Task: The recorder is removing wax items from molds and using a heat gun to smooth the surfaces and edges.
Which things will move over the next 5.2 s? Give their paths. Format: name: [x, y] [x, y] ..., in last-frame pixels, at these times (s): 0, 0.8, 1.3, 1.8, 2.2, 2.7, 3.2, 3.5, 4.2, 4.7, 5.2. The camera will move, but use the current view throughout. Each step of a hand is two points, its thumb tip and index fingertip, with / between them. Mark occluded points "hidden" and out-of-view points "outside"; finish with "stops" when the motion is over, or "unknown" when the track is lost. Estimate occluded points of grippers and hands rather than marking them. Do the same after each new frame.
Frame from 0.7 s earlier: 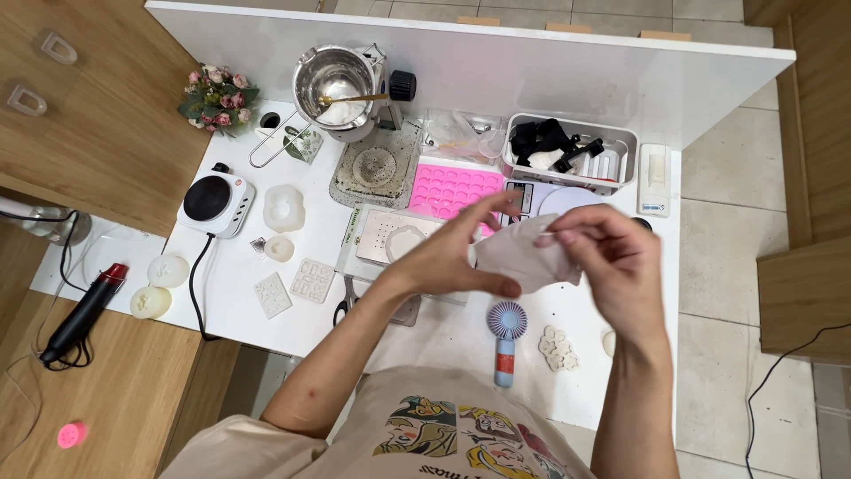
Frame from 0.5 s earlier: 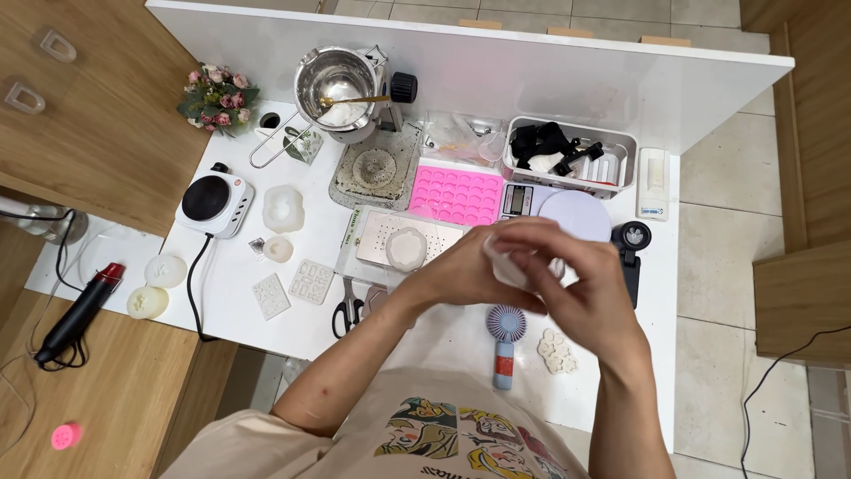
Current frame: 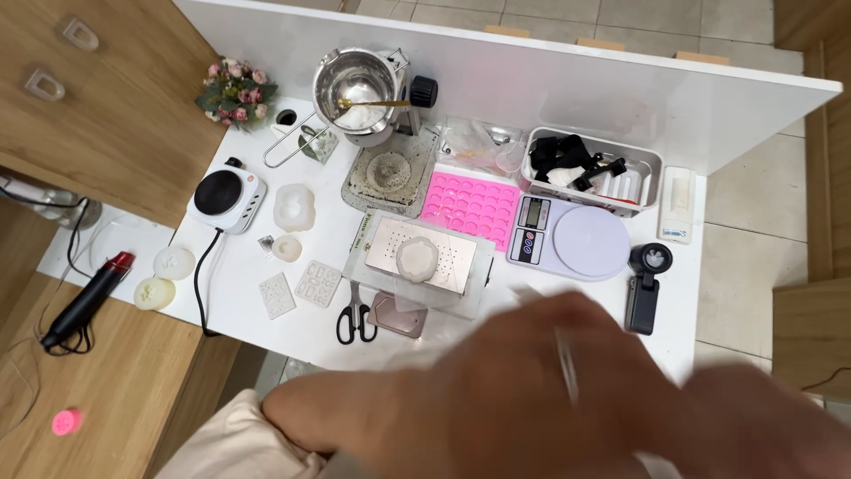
translucent disposable glove: [511, 271] [473, 246] [491, 252] [493, 208] [473, 161] [513, 150] stops
black phone holder with round base: [645, 287] [645, 287] [645, 287] [645, 287] [645, 287] [645, 287] [673, 279] [635, 180] [596, 177] stops
blue handheld fan: [510, 360] [510, 360] [510, 360] [510, 360] [510, 360] [510, 360] [510, 360] [510, 360] [519, 345] [609, 205] [601, 179]
left hand: [604, 399]/[602, 368] [424, 159]/[425, 197] [465, 175]/[469, 216] [472, 168]/[480, 161] [470, 159]/[449, 144] [470, 283]/[494, 254] [415, 353]/[426, 327] [406, 363]/[414, 341] [484, 345]/[485, 325] [446, 356]/[450, 333] [462, 354]/[465, 333]
right hand: [757, 446]/[764, 396] [533, 338]/[569, 212] [458, 285]/[469, 226] [569, 286]/[557, 274] [640, 339]/[636, 330] [625, 318]/[643, 310] [627, 311]/[654, 309] [615, 227]/[623, 200] [495, 372]/[524, 380] [606, 232]/[620, 220] [611, 266]/[619, 254]

